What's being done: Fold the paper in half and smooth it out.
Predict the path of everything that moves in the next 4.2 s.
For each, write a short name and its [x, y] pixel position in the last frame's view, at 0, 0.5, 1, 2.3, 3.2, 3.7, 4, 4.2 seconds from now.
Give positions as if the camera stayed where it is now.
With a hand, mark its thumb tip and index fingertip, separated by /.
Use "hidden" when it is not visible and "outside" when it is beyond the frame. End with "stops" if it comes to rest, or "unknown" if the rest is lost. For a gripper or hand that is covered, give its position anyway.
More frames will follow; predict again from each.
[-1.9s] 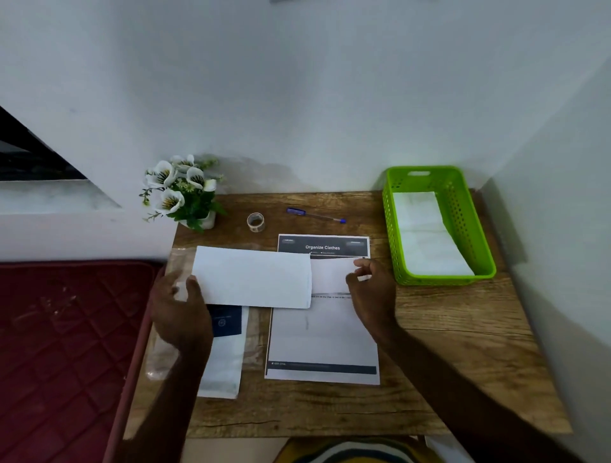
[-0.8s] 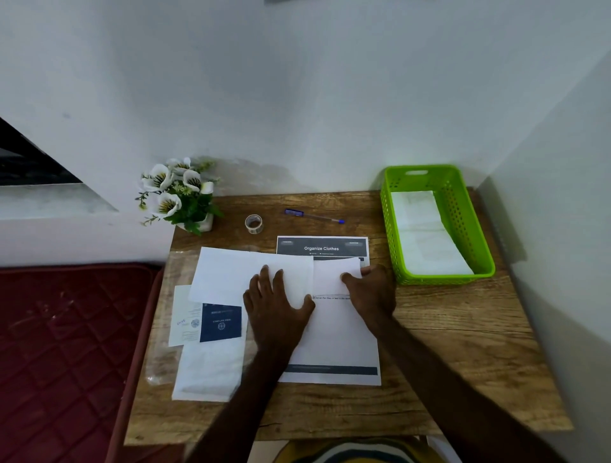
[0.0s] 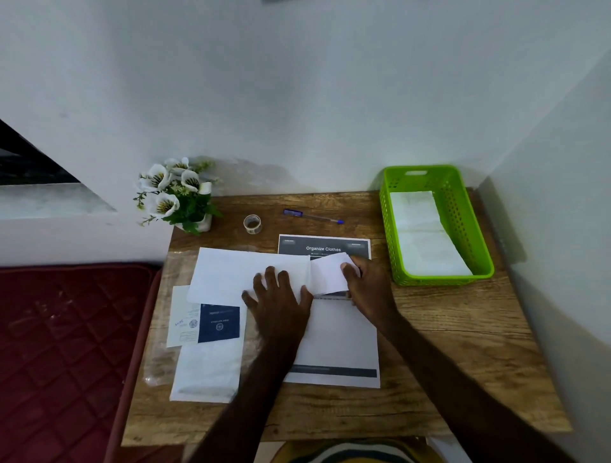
folded white paper: [327, 274] [337, 261] [343, 267] [333, 272] [323, 287] [320, 284] hidden hidden
left hand: [304, 288]/[282, 276] [290, 290]/[285, 292] [287, 285]/[285, 291] [289, 284]/[286, 292] [289, 285]/[286, 293] [304, 297]/[298, 295] [310, 286]/[303, 291] [309, 283]/[301, 286]
right hand: [347, 262]/[342, 272] [378, 246]/[371, 244] [383, 242]/[375, 242] [370, 253]/[363, 256] [352, 286]/[350, 285] [328, 279]/[326, 280] [314, 279]/[314, 276] [311, 281]/[310, 277]

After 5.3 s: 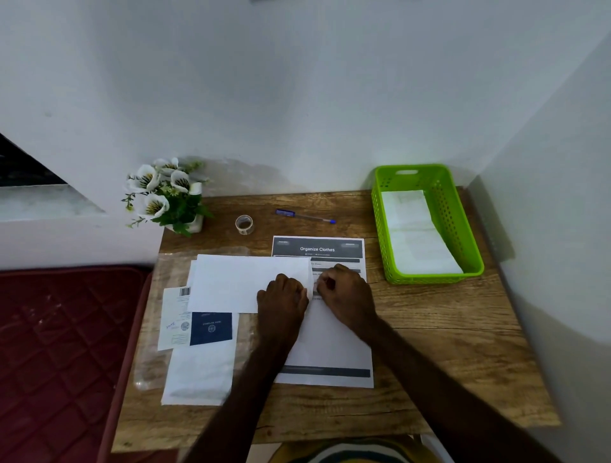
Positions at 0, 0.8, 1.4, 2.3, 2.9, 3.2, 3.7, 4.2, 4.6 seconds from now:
white envelope: [251, 284] [250, 283] [248, 287] [248, 288] [248, 285] [246, 283] [251, 278] [255, 276] [256, 265]
left hand: [301, 294]/[294, 296] [301, 301]/[298, 295] [304, 303]/[300, 299] [303, 305]/[301, 299] [299, 257]/[290, 247] [307, 257]/[300, 258] [307, 248]/[304, 254] [308, 242]/[308, 247] [305, 226]/[304, 231]
right hand: [321, 280]/[322, 282] [313, 301]/[306, 292] [313, 298]/[308, 284] [309, 292]/[308, 274] [307, 289]/[309, 263] [307, 288]/[311, 263] [316, 262]/[316, 253] [312, 255]/[313, 270] [312, 279]/[311, 285]

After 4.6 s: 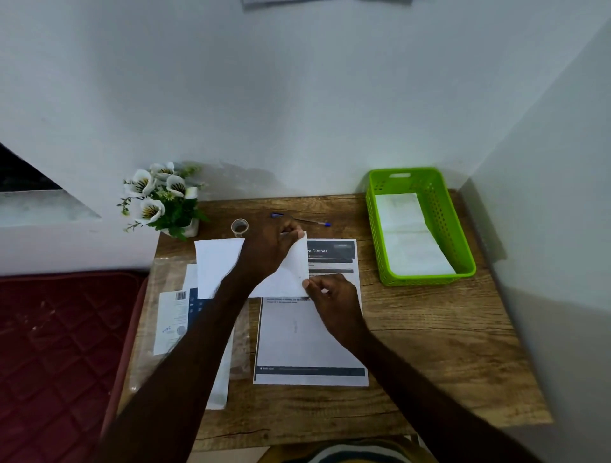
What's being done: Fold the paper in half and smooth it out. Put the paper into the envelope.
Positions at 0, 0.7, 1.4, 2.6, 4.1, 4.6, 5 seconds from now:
white envelope: [252, 268] [291, 275] [309, 307] stops
small tape roll: [240, 227] [240, 227] [240, 227] [238, 228] [285, 249] [287, 252] [290, 251]
left hand: [300, 229]/[299, 234] [271, 205]/[274, 216] [296, 265]/[287, 248] [237, 247]/[234, 231] [279, 253]/[286, 251] [281, 255]/[288, 253] [287, 261]/[291, 258]
right hand: [308, 281]/[306, 288] [334, 211]/[329, 222] [325, 244]/[325, 245] [318, 266]/[322, 256] [295, 252]/[298, 239] [294, 249]/[295, 250] [300, 245]/[301, 247]

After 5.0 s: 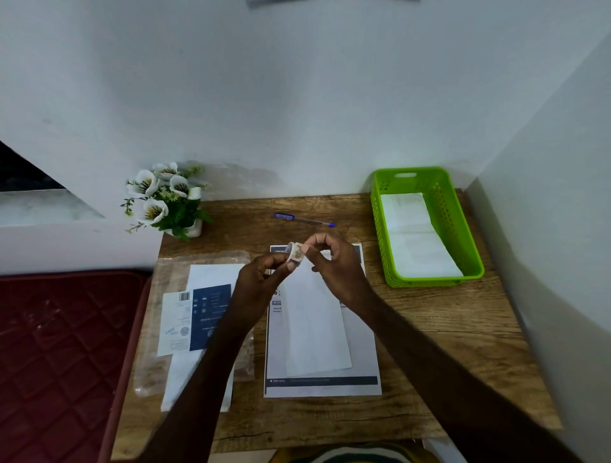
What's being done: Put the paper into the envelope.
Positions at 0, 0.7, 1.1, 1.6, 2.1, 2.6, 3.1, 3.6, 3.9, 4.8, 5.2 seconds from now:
small tape roll: [295, 253] [250, 224] [247, 228] stops
small postage stamp: [303, 249] [312, 247] [313, 250] [312, 266] [310, 269] [315, 269] [324, 253] [324, 253] [325, 253] [325, 257] hidden
left hand: [292, 263]/[295, 259] [255, 228]/[248, 226] [269, 233]/[264, 239] [309, 272]/[309, 270] [304, 274]/[305, 271] [309, 269]/[310, 272] [316, 251]/[312, 256] [317, 249]/[312, 250] stops
right hand: [305, 246]/[305, 249] [318, 251]/[318, 249] [315, 253]/[316, 253] [311, 268]/[308, 267] [315, 271]/[310, 272] [317, 269]/[321, 275] [326, 260]/[326, 267] [326, 261]/[328, 268] [326, 262]/[327, 268] [333, 264]/[337, 265] [321, 275]/[327, 254]

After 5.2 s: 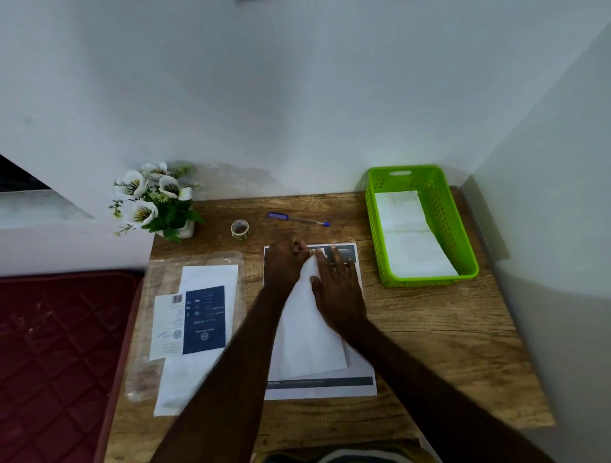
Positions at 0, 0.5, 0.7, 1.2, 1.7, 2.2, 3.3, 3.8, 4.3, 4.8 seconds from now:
right hand: [316, 276]/[321, 254] [312, 281]/[319, 257] [308, 283]/[318, 258] [314, 279]/[320, 255] [312, 283]/[317, 256] [310, 295]/[315, 265] [316, 284]/[323, 272] [309, 292]/[318, 269] [309, 273]/[320, 250] [310, 282]/[321, 255]

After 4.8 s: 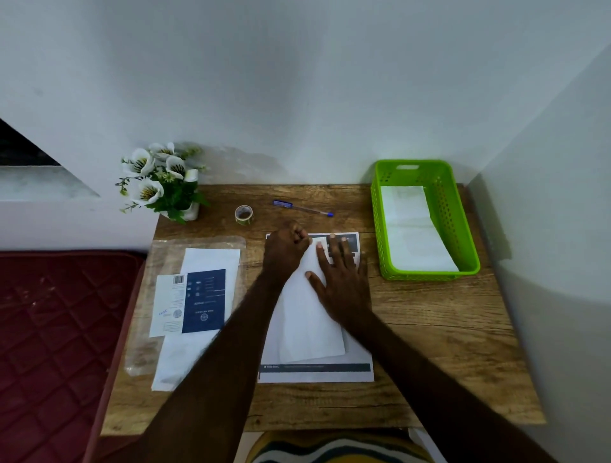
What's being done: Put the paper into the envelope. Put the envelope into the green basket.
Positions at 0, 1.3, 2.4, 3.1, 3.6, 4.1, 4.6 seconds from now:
white envelope: [308, 298] [305, 299] [305, 298] [311, 273] [424, 193] [423, 220] [415, 230]
small postage stamp: hidden [319, 245] [320, 244] [329, 211] [432, 113] hidden hidden
left hand: [307, 239]/[305, 239] [294, 238]/[282, 247] [284, 236]/[284, 249] [285, 208]/[287, 212] [271, 213]/[282, 219] [262, 220]/[273, 227] [284, 241]/[276, 225]
right hand: [311, 271]/[323, 244] [313, 337]/[316, 312] [314, 337]/[315, 313] [328, 294]/[325, 289] [440, 225]/[427, 217] [414, 236]/[417, 233] [343, 271]/[339, 270]

